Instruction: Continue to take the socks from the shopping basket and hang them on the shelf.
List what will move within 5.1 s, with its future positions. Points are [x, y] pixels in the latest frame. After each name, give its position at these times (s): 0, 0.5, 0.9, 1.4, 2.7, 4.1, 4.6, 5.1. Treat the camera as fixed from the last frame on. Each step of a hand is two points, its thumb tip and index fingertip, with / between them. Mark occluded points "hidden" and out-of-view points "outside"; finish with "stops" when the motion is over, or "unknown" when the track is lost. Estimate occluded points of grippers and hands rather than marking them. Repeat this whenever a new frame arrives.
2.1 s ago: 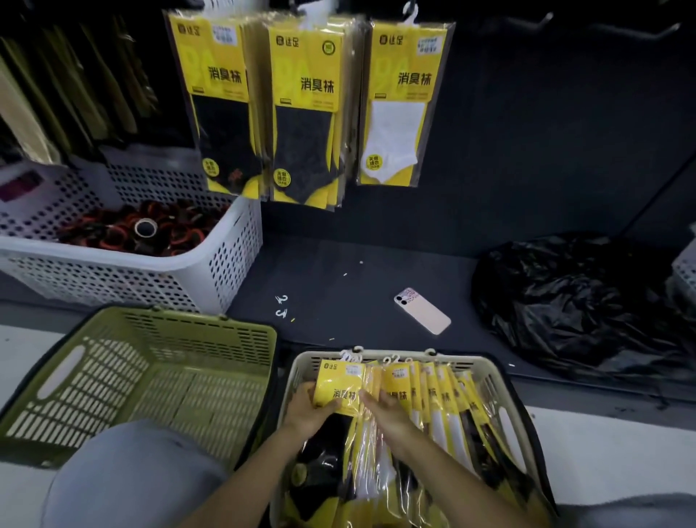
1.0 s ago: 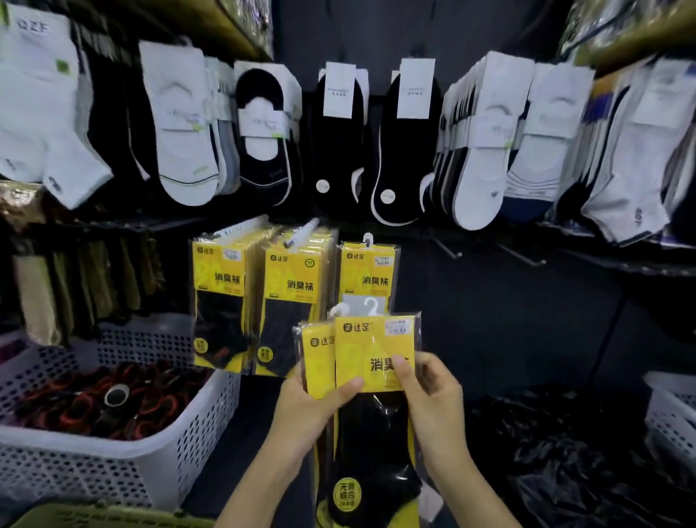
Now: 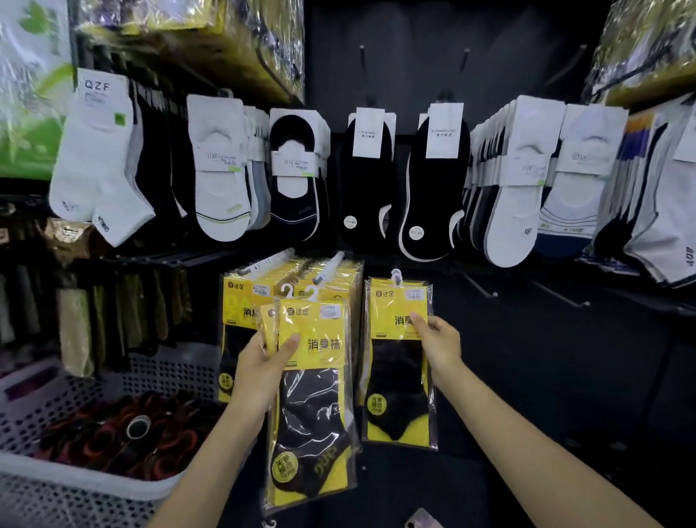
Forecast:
yellow pack of plain black socks: [398, 365] [404, 307] [404, 307] [404, 307] hidden hidden hidden hidden
yellow pack of black socks with yellow logo: [312, 397] [348, 418] [372, 424] [409, 383] [400, 296] [400, 296] hidden hidden
yellow pack of white socks with green logo: hidden hidden [334, 406] [309, 390] [390, 412] hidden hidden hidden
yellow pack of white socks with green logo: hidden [303, 341] [319, 338] [268, 323] [334, 372] [378, 404] [393, 375] [394, 348]
left hand: [299, 333]/[290, 320] [346, 353]/[329, 342] [345, 342]/[346, 335] [297, 317]/[285, 318] [325, 328]/[328, 325] [380, 338]/[382, 335] [371, 333]/[361, 316] [368, 379]/[354, 361]
right hand: [409, 315]/[407, 321] [386, 356]/[388, 353] [404, 355]/[395, 346] [425, 316]/[419, 310] [424, 344]/[415, 339] [401, 331]/[395, 325] [412, 307]/[405, 307] [424, 355]/[435, 353]

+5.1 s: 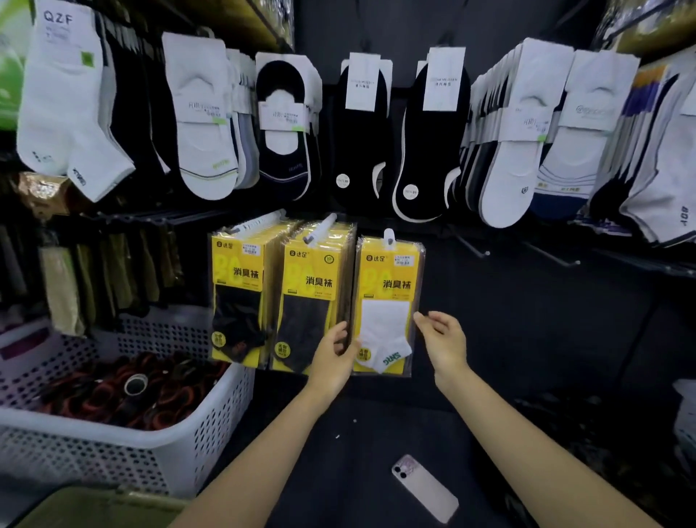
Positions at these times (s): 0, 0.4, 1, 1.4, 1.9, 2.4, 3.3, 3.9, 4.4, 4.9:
yellow pack of plain white socks: hidden outside outside outside outside [373, 450] [387, 331] [387, 295] [394, 260] [394, 260]
yellow pack of black socks with yellow logo: hidden hidden hidden hidden hidden hidden [294, 336] [305, 338] [367, 363] [408, 336]
yellow pack of white socks with green logo: hidden hidden hidden hidden hidden hidden hidden hidden [326, 287] [315, 344]
left hand: [359, 336]/[345, 320] outside outside outside outside [366, 411]/[359, 384] [274, 280]/[275, 275] [288, 280]/[286, 275] [353, 302]/[354, 298] [296, 281]/[298, 302]
right hand: [414, 314]/[425, 313] outside outside outside outside [397, 396]/[404, 385] [407, 279]/[400, 279] [415, 288]/[422, 295] [384, 300]/[382, 305] [426, 283]/[422, 280]

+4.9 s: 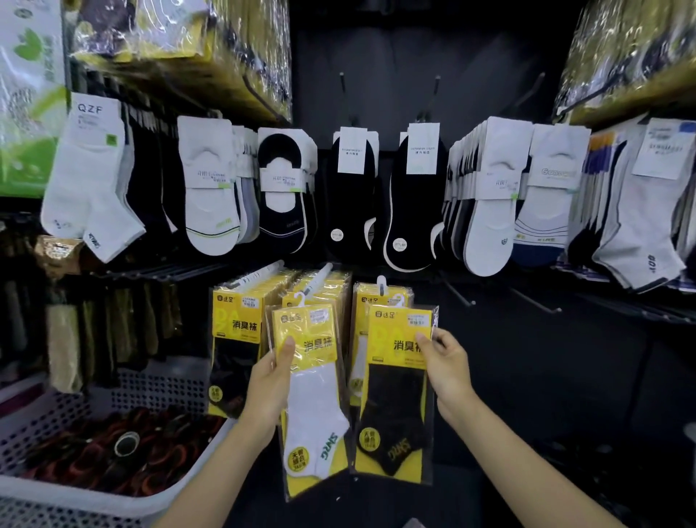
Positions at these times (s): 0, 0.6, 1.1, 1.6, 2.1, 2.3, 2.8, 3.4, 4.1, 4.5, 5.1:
yellow pack of black socks with yellow logo: [396, 392] [374, 356] [376, 312] [376, 312] hidden hidden hidden hidden hidden hidden hidden
yellow pack of white socks with green logo: [311, 397] [310, 390] [357, 410] [397, 390] [383, 364] [381, 355] [379, 344] stops
yellow pack of black socks with red logo: hidden hidden hidden hidden hidden hidden outside outside outside outside [371, 496]
yellow pack of plain white socks: hidden hidden hidden hidden hidden hidden outside hidden hidden hidden [319, 479]
left hand: [293, 334]/[295, 355] [287, 329]/[293, 339] [344, 343]/[358, 350] [367, 350]/[360, 337] [366, 340]/[351, 325] [362, 365]/[347, 350] outside outside outside outside [324, 439]/[340, 439]
right hand: [418, 332]/[414, 330] [400, 321]/[406, 324] [379, 340]/[371, 343] [417, 331]/[411, 334] [398, 322]/[396, 329] [406, 357]/[412, 359] outside outside outside outside [404, 438]/[399, 426]

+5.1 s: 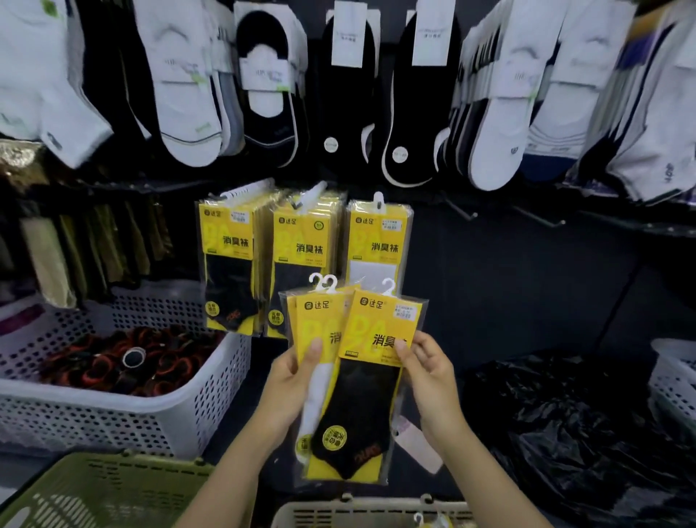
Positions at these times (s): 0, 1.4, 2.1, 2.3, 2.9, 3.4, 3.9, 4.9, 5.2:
yellow pack of black socks with red logo: [364, 389] [373, 262] [378, 221] [378, 221] hidden hidden hidden hidden hidden
yellow pack of plain white socks: [315, 376] [310, 311] [374, 326] [387, 303] [371, 279] [380, 262] [380, 262] hidden hidden
yellow pack of white socks with green logo: hidden [270, 250] [304, 311] [293, 304] [295, 300] [323, 314] [384, 311] [375, 269] [376, 262]
left hand: [319, 343]/[335, 344] [298, 263]/[307, 264] [287, 253]/[275, 294] [269, 245]/[254, 285] [269, 244]/[257, 282] [310, 256]/[321, 287] [356, 269]/[358, 257] [358, 280]/[347, 269] [378, 397]/[372, 385]
right hand: [396, 342]/[392, 333] [390, 258]/[390, 259] [407, 264]/[398, 265] [418, 243]/[410, 246] [392, 232]/[393, 239] [371, 247]/[369, 252] [410, 257]/[405, 256] [400, 270]/[410, 268] [432, 406]/[435, 401]

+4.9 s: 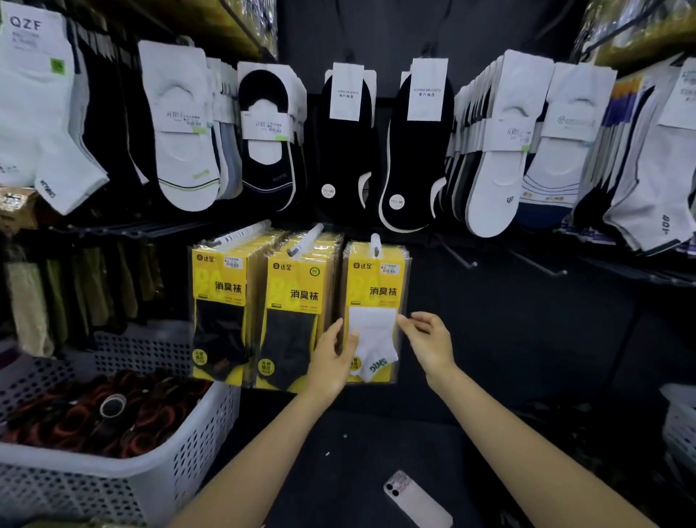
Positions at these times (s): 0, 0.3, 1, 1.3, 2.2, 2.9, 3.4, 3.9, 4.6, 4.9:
yellow pack of plain black socks: hidden outside outside outside outside [368, 438] [373, 339] [370, 307] [377, 251] [377, 251]
yellow pack of black socks with yellow logo: hidden hidden hidden hidden hidden [309, 410] [284, 344] [296, 327] [332, 368] [361, 369]
yellow pack of gray socks: hidden hidden hidden hidden hidden hidden [248, 395] [258, 373] [296, 308] [308, 352]
left hand: [355, 328]/[343, 315] [377, 460]/[370, 443] outside outside outside [297, 375]/[307, 367] [262, 296]/[277, 306] [274, 281]/[279, 304] [327, 307]/[324, 302] [310, 294]/[313, 321]
right hand: [398, 317]/[409, 314] [436, 470]/[439, 463] outside outside [429, 525]/[444, 488] [399, 369]/[394, 361] [393, 286]/[389, 281] [388, 270]/[396, 280] [363, 301]/[360, 303] [391, 307]/[383, 304]

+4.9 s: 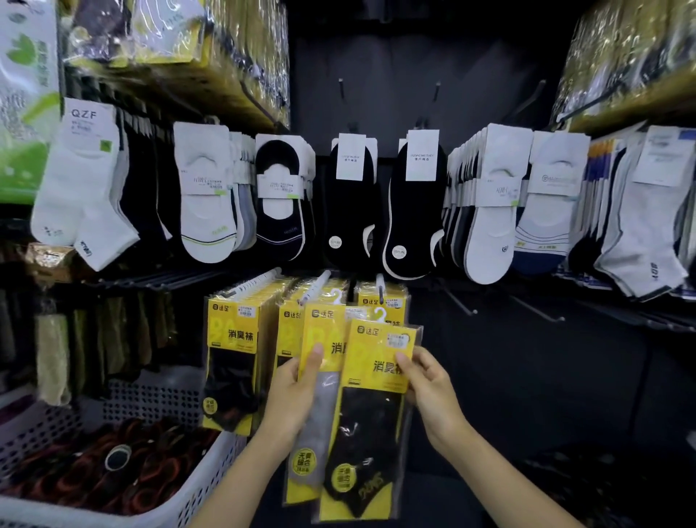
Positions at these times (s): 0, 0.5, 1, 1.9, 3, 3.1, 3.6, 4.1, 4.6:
yellow pack of black socks with yellow logo: [369, 419] [387, 391] [378, 354] [383, 305] hidden hidden hidden hidden hidden
yellow pack of gray socks: [316, 401] [296, 389] [306, 383] [385, 408] [382, 354] [382, 353] [375, 346] stops
left hand: [319, 344]/[322, 370] [280, 331]/[266, 368] [287, 329]/[276, 364] [359, 354]/[363, 343] [368, 334]/[351, 321] [371, 343]/[352, 329] outside outside outside
right hand: [397, 355]/[388, 351] [400, 331]/[394, 330] [394, 319]/[404, 325] [408, 348]/[401, 344] [402, 348]/[406, 350] [408, 361]/[416, 357] outside outside outside

